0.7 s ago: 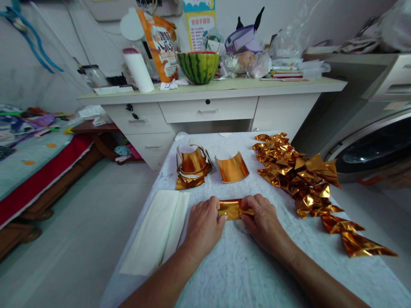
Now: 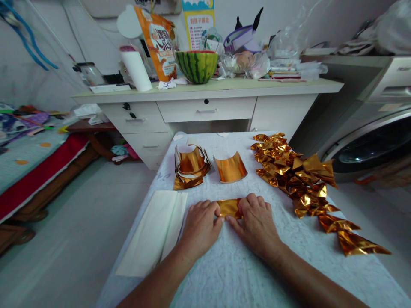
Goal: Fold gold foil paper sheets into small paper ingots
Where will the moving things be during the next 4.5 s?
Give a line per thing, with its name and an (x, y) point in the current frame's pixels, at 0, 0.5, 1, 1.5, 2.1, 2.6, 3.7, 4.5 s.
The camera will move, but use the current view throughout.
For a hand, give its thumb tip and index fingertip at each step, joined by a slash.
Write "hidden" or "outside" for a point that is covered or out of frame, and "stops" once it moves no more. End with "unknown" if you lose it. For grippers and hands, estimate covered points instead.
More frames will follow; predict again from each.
left hand: (219, 218)/(219, 218) (219, 219)/(219, 219) (219, 218)/(219, 220) (220, 218)/(220, 220) (216, 217)/(216, 217) (221, 220)/(224, 214) (222, 217)/(223, 200) (223, 216)/(221, 217)
right hand: (229, 215)/(240, 214) (239, 214)/(245, 212) (253, 211)/(255, 210) (240, 216)/(237, 220) (240, 216)/(237, 219) (243, 218)/(238, 218) (252, 212)/(251, 209) (253, 213)/(249, 208)

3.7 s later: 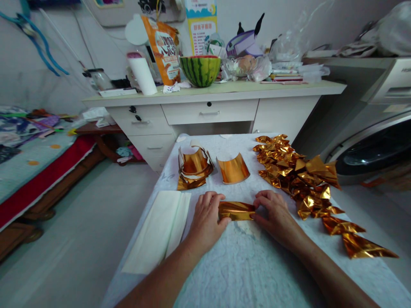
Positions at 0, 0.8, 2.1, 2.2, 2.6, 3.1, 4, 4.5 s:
left hand: (225, 217)/(226, 201) (226, 217)/(224, 217) (227, 215)/(225, 216) (226, 214)/(224, 209) (224, 215)/(219, 195) (224, 216)/(220, 199) (220, 217)/(219, 210) (221, 216)/(216, 203)

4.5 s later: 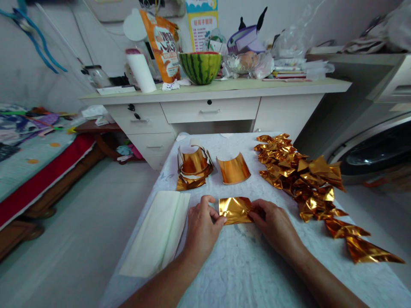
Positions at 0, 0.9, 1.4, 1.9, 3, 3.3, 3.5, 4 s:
left hand: (221, 217)/(216, 204) (221, 218)/(216, 209) (221, 217)/(217, 209) (219, 215)/(217, 210) (219, 215)/(218, 213) (219, 215)/(222, 216) (220, 213)/(222, 215) (222, 208)/(222, 208)
right hand: (252, 213)/(250, 212) (251, 213)/(250, 216) (252, 210)/(252, 215) (251, 209)/(252, 214) (250, 211)/(250, 215) (251, 211)/(251, 216) (252, 210)/(252, 214) (254, 207)/(259, 199)

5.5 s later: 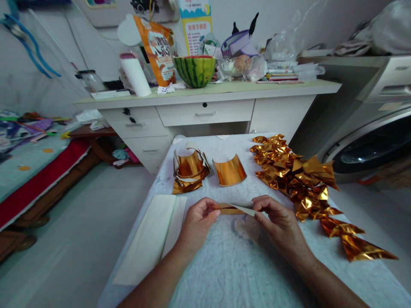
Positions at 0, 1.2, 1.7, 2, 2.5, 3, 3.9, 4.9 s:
left hand: (219, 212)/(218, 211) (220, 211)/(217, 212) (219, 210)/(214, 200) (218, 213)/(214, 201) (219, 215)/(220, 206) (219, 212)/(222, 206) (219, 210)/(219, 213) (216, 206)/(213, 206)

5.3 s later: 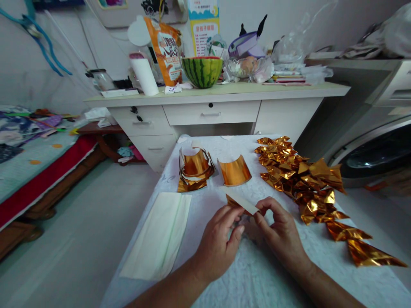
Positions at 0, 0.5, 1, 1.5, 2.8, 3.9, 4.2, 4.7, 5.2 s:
gold foil paper sheet with white back: (241, 203) (235, 195) (239, 207) (238, 216) (239, 215) (241, 214) (241, 214) (238, 213) (236, 213)
left hand: (241, 226)/(249, 213) (237, 214)/(238, 202) (230, 208)/(233, 203) (222, 215)/(222, 205) (238, 228)/(240, 221) (228, 218)/(230, 224) (227, 219)/(228, 224) (224, 218)/(225, 214) (223, 216)/(222, 204)
right hand: (256, 211)/(256, 214) (243, 227)/(233, 209) (257, 205)/(255, 204) (252, 211)/(254, 214) (255, 225)/(253, 230) (251, 210)/(254, 205) (251, 210)/(254, 205) (251, 211)/(252, 207) (250, 210)/(251, 209)

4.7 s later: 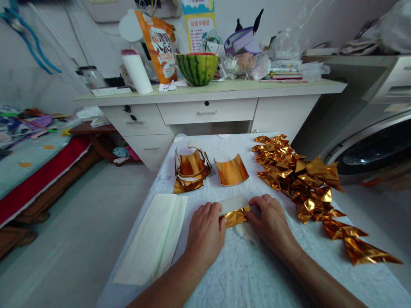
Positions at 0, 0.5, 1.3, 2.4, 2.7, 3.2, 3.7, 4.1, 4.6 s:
left hand: (221, 219)/(222, 215) (221, 217)/(219, 204) (221, 217)/(222, 201) (239, 223)/(241, 221) stops

